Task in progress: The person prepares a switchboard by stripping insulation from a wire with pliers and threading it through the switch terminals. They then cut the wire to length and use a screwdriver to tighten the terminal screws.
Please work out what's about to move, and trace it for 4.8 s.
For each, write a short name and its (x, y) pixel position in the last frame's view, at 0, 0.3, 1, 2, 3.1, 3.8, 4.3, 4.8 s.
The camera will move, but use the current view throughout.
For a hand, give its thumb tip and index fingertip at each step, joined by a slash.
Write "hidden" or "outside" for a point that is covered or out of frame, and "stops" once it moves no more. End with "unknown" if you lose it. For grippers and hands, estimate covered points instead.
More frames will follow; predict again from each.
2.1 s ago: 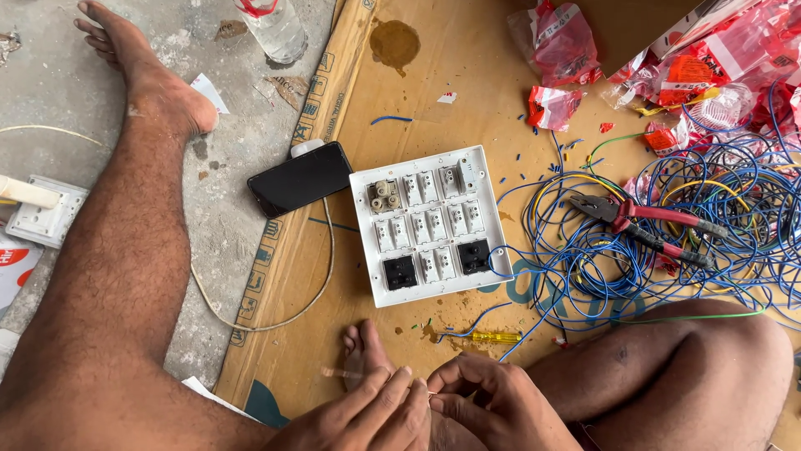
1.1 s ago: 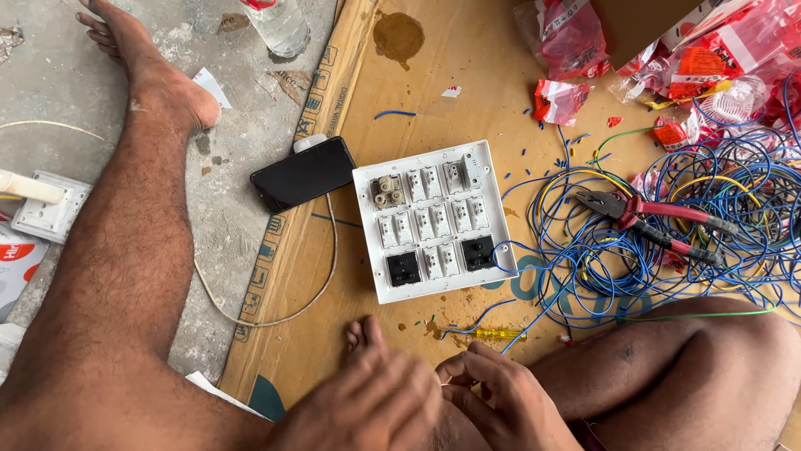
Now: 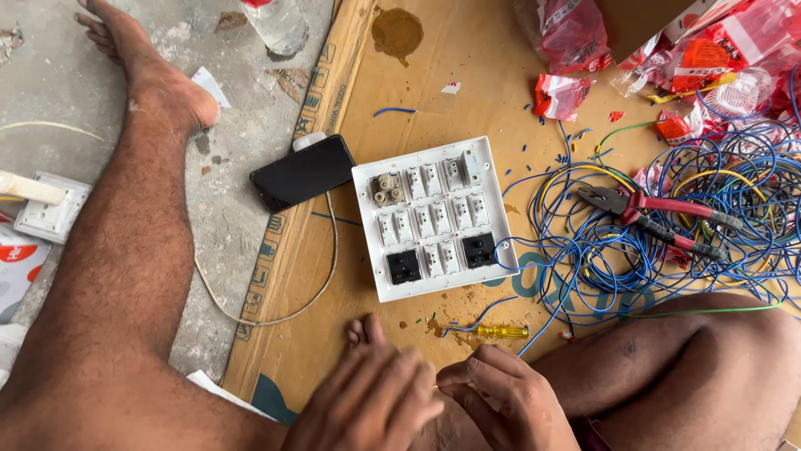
blue wire with stripped copper end: (438, 386) (437, 379) (450, 360) (466, 350) (473, 338) (472, 329) (468, 330) (485, 322)
left hand: (423, 388)/(413, 356) (405, 394)/(404, 376) (404, 409)/(400, 418) (382, 402)/(371, 385) (369, 404)/(363, 390) (364, 404)/(354, 386) (362, 412)/(361, 379) (371, 384)/(370, 382)
right hand: (451, 396)/(448, 383) (454, 399)/(447, 362) (488, 364)/(467, 334) (517, 358)/(479, 319) (510, 345)/(492, 318) (504, 332)/(491, 309) (510, 336)/(484, 302) (511, 313)/(516, 306)

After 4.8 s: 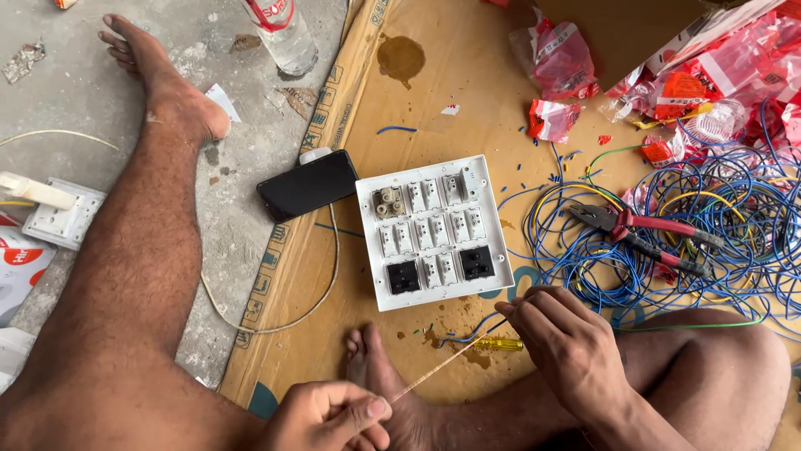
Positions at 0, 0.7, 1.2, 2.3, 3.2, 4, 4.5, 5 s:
blue wire with stripped copper end: (486, 333) (485, 331) (478, 321) (478, 317) (477, 316) (474, 321) (469, 323) (465, 321)
left hand: (373, 394)/(372, 393) (369, 404)/(366, 369) (369, 376)/(350, 369) (365, 344)/(355, 393) (364, 388)/(370, 353) (370, 377)/(349, 391) (359, 372)/(345, 382) (340, 359)/(330, 369)
right hand: (510, 324)/(515, 318) (510, 320)/(511, 308) (511, 328)/(496, 307) (500, 317)/(498, 306) (512, 321)/(498, 305) (498, 324)/(486, 302) stops

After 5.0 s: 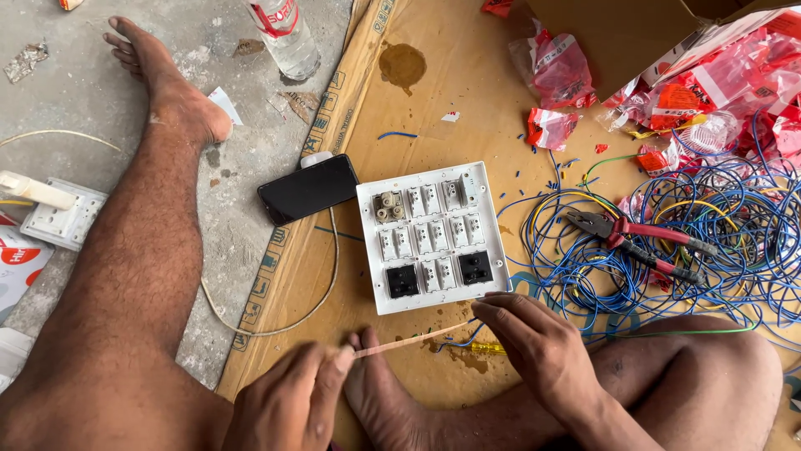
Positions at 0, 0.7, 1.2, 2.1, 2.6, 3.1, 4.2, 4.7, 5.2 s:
blue wire with stripped copper end: (466, 323) (472, 321) (466, 323) (476, 323) (462, 329) (457, 319) (452, 343) (481, 341) (459, 325)
left hand: (341, 361)/(331, 372) (355, 393)/(350, 382) (356, 392)/(343, 411) (366, 370)/(360, 395) (359, 366)/(358, 390) (404, 344)/(408, 318) (411, 312)/(403, 323) (410, 317)/(396, 320) (413, 329)/(393, 327)
right hand: (492, 327)/(481, 307) (493, 320)/(486, 306) (488, 324)/(478, 301) (488, 313)/(495, 312) (476, 321)/(486, 321) (466, 322)/(472, 319) (462, 352)/(466, 346) (516, 308)/(532, 282) (633, 255)/(636, 215)

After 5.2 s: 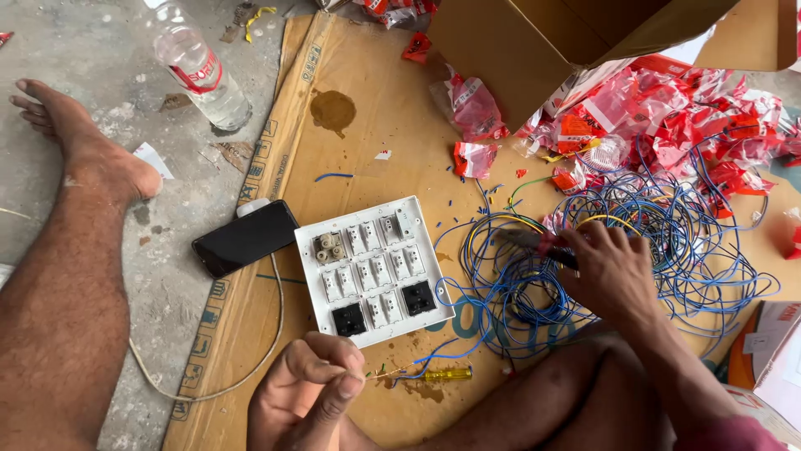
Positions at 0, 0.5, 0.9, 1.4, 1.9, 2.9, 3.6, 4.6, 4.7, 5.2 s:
blue wire with stripped copper end: (400, 371) (404, 373) (382, 381) (383, 377) (387, 376) (405, 376) (411, 378) hidden hidden (406, 374)
red and black pliers: (546, 248) (507, 249) (495, 309) (470, 333) (436, 373) (436, 382) (441, 384) (437, 387) (436, 382) (431, 376)
left hand: (354, 382)/(334, 384) (359, 363)/(346, 368) (357, 354)/(360, 336) (372, 352)/(369, 346) (377, 353)/(373, 348) (402, 365)/(394, 367) (403, 374)/(407, 379) (400, 366)/(399, 373) (399, 367)/(397, 372) (394, 362)/(393, 368)
right hand: (564, 270)/(561, 234) (512, 264)/(500, 273) (510, 337)/(491, 316) (490, 416)/(453, 354) (448, 446)/(424, 369) (424, 415)/(417, 375) (446, 413)/(436, 381) (424, 413)/(420, 381) (431, 410)/(429, 388) (429, 406)/(431, 388)

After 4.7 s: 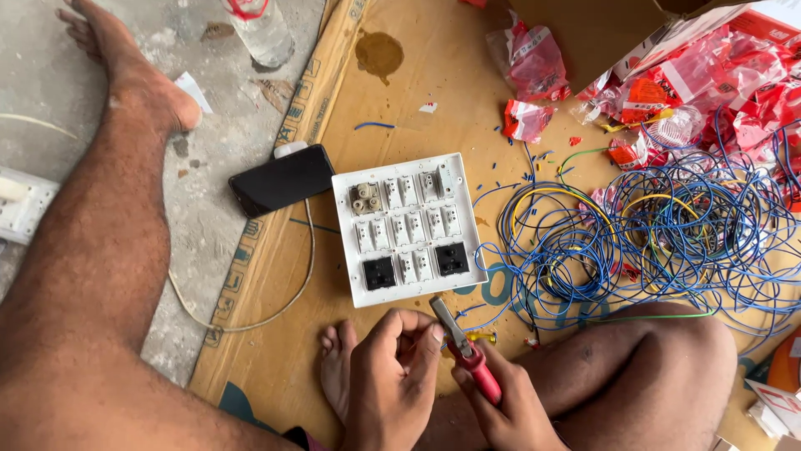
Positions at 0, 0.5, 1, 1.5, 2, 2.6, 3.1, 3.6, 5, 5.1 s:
blue wire with stripped copper end: hidden (443, 338) (450, 336) (456, 333) (462, 330) (451, 352) (442, 370) (426, 345) (449, 343) (443, 350)
red and black pliers: (467, 352) (463, 346) (468, 347) (459, 353) (465, 347) (466, 350) (477, 352) (471, 356) (522, 332) (538, 275)
right hand: (460, 378)/(459, 357) (458, 374)/(461, 357) (467, 375)/(470, 353) (461, 375)/(462, 354) (459, 370)/(463, 353) (468, 369)/(470, 348) (479, 376)/(477, 341) (460, 392)/(455, 351) (496, 351)/(501, 313) (519, 318)/(529, 282)

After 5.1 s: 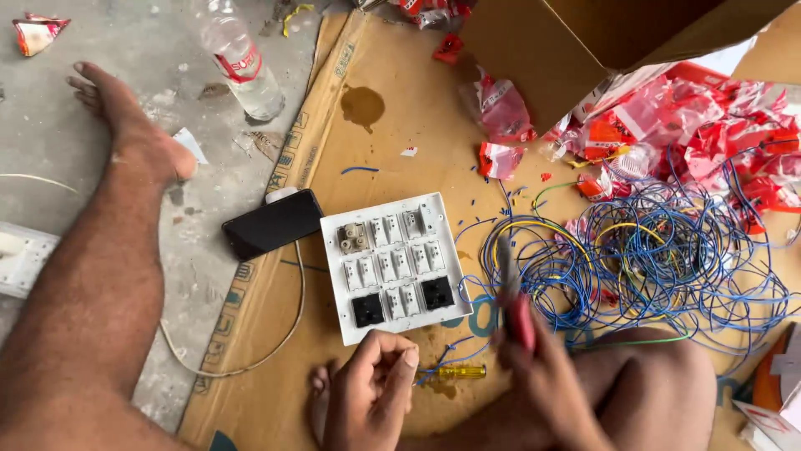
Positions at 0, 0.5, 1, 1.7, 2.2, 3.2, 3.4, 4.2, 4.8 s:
blue wire with stripped copper end: (423, 376) (410, 377) (413, 357) (401, 352) (399, 347) (372, 317) (370, 338) (407, 335) (407, 335)
red and black pliers: (513, 298) (522, 214) stops
yellow screwdriver: (456, 372) (456, 372) hidden hidden hidden (470, 370) (488, 334) (418, 242) (399, 235)
left hand: (414, 354)/(411, 362) (373, 355)/(371, 339) (332, 341)/(340, 335) (307, 338)/(307, 339) (301, 333)/(299, 340) (266, 308)/(274, 312) (280, 309)/(286, 317) (348, 320)/(333, 293) (347, 318)/(333, 290)
right hand: (498, 341)/(505, 306) (446, 369)/(434, 327) (441, 370)/(433, 352) (421, 358)/(421, 351) (425, 350)/(423, 343) (484, 384)/(481, 358) (507, 348)/(507, 328) (456, 261)/(452, 241) (440, 262)/(436, 242)

